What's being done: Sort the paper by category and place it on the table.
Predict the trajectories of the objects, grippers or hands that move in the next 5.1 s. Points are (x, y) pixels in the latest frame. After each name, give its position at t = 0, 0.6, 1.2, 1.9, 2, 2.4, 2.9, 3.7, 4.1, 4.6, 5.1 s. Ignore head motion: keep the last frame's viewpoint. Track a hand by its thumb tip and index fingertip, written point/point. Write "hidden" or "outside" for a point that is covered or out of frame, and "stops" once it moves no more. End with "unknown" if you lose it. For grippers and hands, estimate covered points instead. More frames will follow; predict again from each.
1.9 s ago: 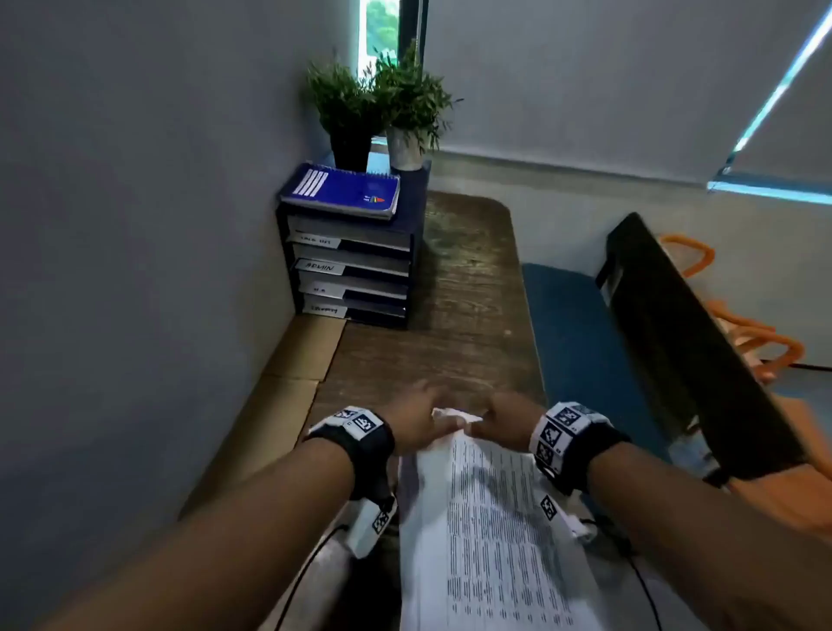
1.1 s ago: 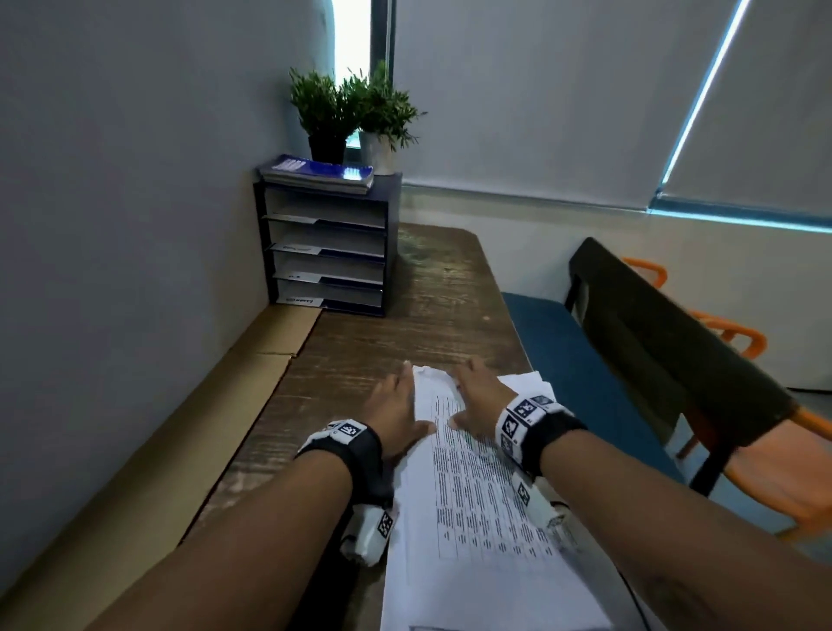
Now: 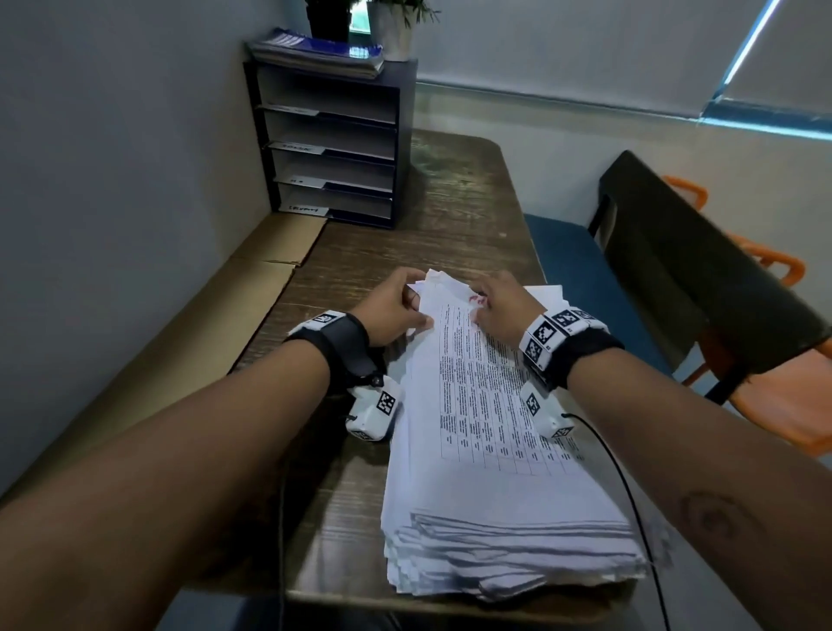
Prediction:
printed sheet marked ADMIN: (494, 397) (510, 404) (498, 379) (467, 325) (468, 307) (420, 243) (403, 207) (504, 212) (472, 217) (454, 207) (454, 207)
left hand: (428, 323)/(425, 281) (434, 295)/(447, 275) (428, 278)/(420, 289) (427, 260)/(433, 275) (423, 269)/(434, 270) (372, 231)/(383, 226) (377, 241)/(390, 242) (431, 269)/(429, 254) (432, 292)/(427, 277) (433, 304)/(431, 281) (433, 323)/(441, 282)
right hand: (474, 311)/(471, 288) (494, 284)/(473, 284) (486, 268)/(473, 267) (474, 222)/(482, 220) (465, 203)/(470, 191) (472, 243)/(494, 237) (499, 211)/(509, 208) (570, 217)/(578, 220) (534, 197)/(543, 203) (473, 247)/(463, 251) (489, 281)/(474, 284)

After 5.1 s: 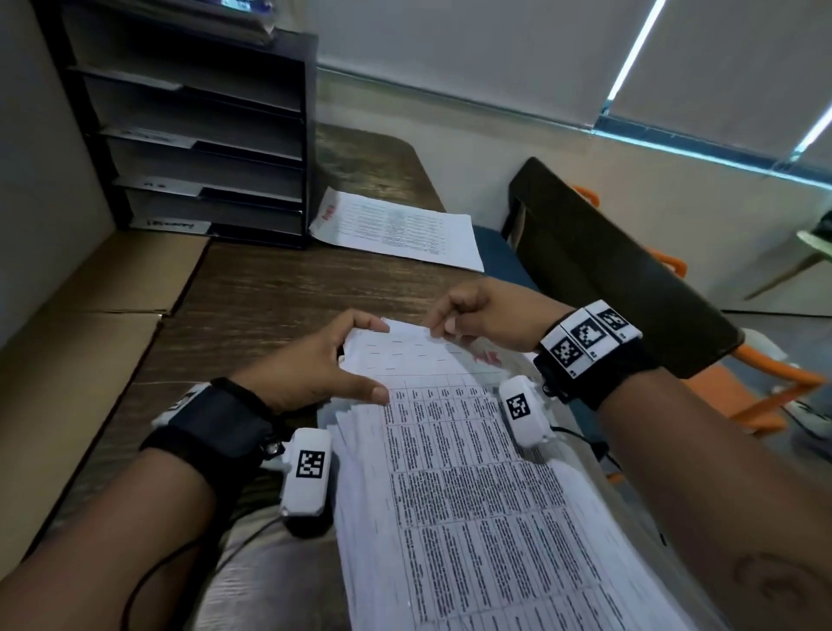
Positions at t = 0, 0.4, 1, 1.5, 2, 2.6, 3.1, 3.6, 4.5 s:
printed sheet marked HR: (474, 488) (474, 488) (445, 421) (366, 292) (417, 228) (370, 275) stops
printed sheet marked ADMIN: hidden hidden hidden (482, 464) (482, 464) (482, 464) (482, 464) (485, 489) (442, 427)
left hand: (388, 399)/(390, 334) (389, 377)/(394, 331) (359, 306)/(370, 310) (258, 281)/(270, 278) (312, 280)/(288, 254) (330, 294)/(335, 288) (369, 327)/(368, 325) (358, 345)/(365, 339) (344, 292)/(347, 300)
right hand: (451, 327)/(432, 332) (417, 354)/(404, 335) (412, 286)/(414, 264) (487, 305)/(489, 304) (519, 191)/(507, 187) (438, 262)/(423, 263) (404, 342)/(387, 331) (404, 345)/(406, 339) (420, 310)/(418, 277)

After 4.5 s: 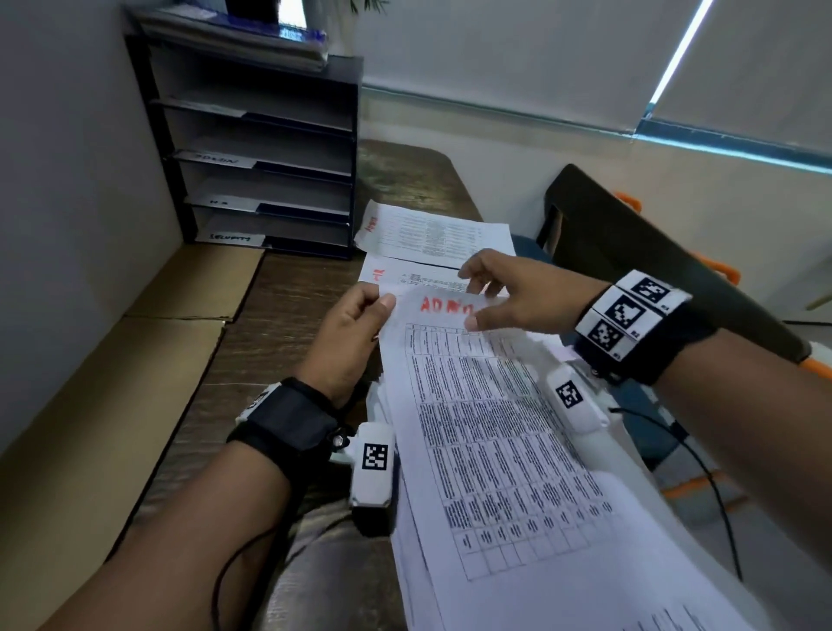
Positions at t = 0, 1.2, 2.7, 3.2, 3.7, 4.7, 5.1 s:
printed sheet marked ADMIN: (494, 436) (492, 221) (443, 242) stops
printed sheet marked HR: hidden (540, 475) (540, 475) (541, 499) (536, 482) (455, 269) (457, 299)
left hand: (393, 302)/(396, 310) (416, 312)/(404, 283) (441, 370)/(429, 345) (440, 383)/(439, 341) (439, 347)/(433, 338) (369, 311)/(353, 286) (371, 330)/(365, 299)
right hand: (466, 320)/(463, 287) (580, 246)/(577, 251) (459, 366)/(454, 348) (465, 373)/(465, 345) (451, 334)/(446, 325) (548, 292)/(551, 270) (543, 328)/(557, 321)

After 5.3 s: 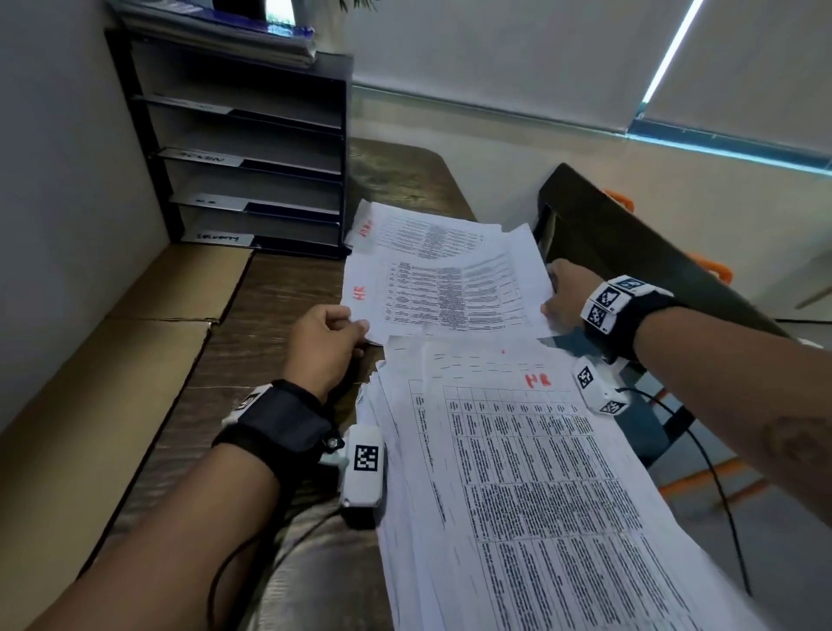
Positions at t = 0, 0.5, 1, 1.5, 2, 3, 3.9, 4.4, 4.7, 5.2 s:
printed sheet marked HR: (546, 501) (546, 501) (546, 501) (546, 501) (546, 501) (542, 510) (455, 379) (429, 251) (466, 215) (431, 285)
left hand: (363, 321)/(353, 311) (362, 315)/(342, 303) (397, 319)/(396, 310) (429, 354)/(415, 350) (406, 370)/(410, 352) (436, 380)/(398, 326) (378, 286)/(384, 308) (358, 272)/(363, 292) (400, 308)/(387, 344) (415, 323)/(406, 336)
right hand: (546, 309)/(550, 281) (475, 307)/(469, 303) (441, 381)/(423, 341) (437, 374)/(441, 344) (442, 374)/(411, 342) (440, 380)/(423, 344) (489, 304)/(519, 243) (550, 253)/(543, 250) (565, 204)/(558, 195) (500, 267)/(496, 255)

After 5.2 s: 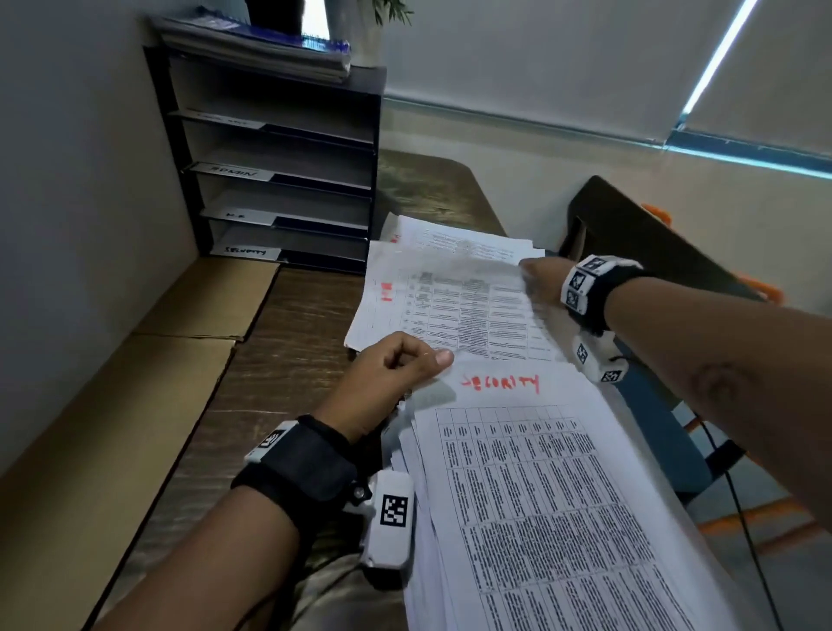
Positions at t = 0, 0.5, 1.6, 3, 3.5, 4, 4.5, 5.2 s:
printed sheet marked HR: (462, 306) (531, 360) (531, 360) (531, 360) (531, 360) (531, 360) hidden hidden
printed sheet marked SECURITY: (546, 527) (546, 527) (413, 439) (85, 622) stops
printed sheet marked HR: hidden hidden outside outside outside outside (674, 503) (520, 326)
left hand: (449, 354)/(436, 364) (457, 397)/(432, 364) (213, 317)/(190, 306) (488, 466)/(444, 396) (473, 471)/(445, 387) (495, 472)/(486, 367) (487, 357)/(501, 357) (419, 352)/(441, 347)
right hand: (534, 287)/(529, 274) (495, 348)/(481, 341) (536, 424)/(527, 411) (594, 385)/(575, 371) (653, 483)/(635, 439) (622, 471)/(609, 428) (702, 515)/(659, 464) (601, 363)/(579, 342)

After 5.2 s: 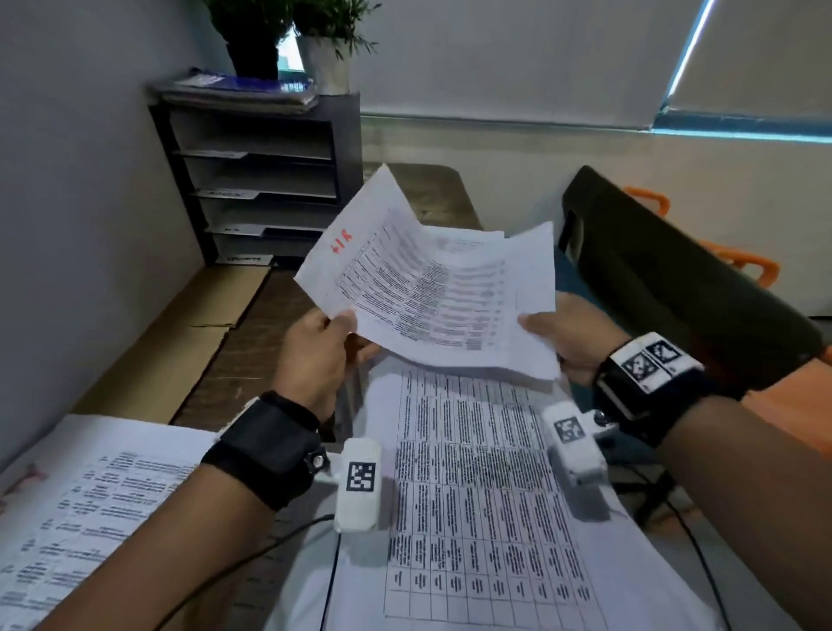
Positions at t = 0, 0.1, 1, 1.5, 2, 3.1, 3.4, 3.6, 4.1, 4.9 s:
printed sheet marked HR: (435, 293) (449, 276) (439, 301) stops
printed sheet marked ADMIN: (481, 481) (481, 481) (481, 481) (487, 476) (460, 366) (481, 216) (438, 241) (430, 248) stops
printed sheet marked HR: hidden hidden hidden hidden (499, 461) (499, 461) (499, 461) (499, 461) (499, 461) (495, 490)
left hand: (354, 317)/(369, 311) (378, 325)/(373, 325) (410, 407)/(395, 336) (414, 365)/(407, 360) (355, 306)/(366, 297) (424, 389)/(391, 328) (418, 400)/(391, 332) (421, 403)/(399, 333) (420, 404)/(410, 326) (388, 359)/(393, 358)
right hand: (513, 321)/(505, 307) (517, 298)/(519, 292) (521, 411)/(513, 373) (531, 393)/(529, 348) (561, 402)/(558, 374) (545, 257)/(548, 254) (505, 237)/(523, 232) (514, 244)/(525, 230) (565, 370)/(560, 355) (563, 426)/(547, 386)

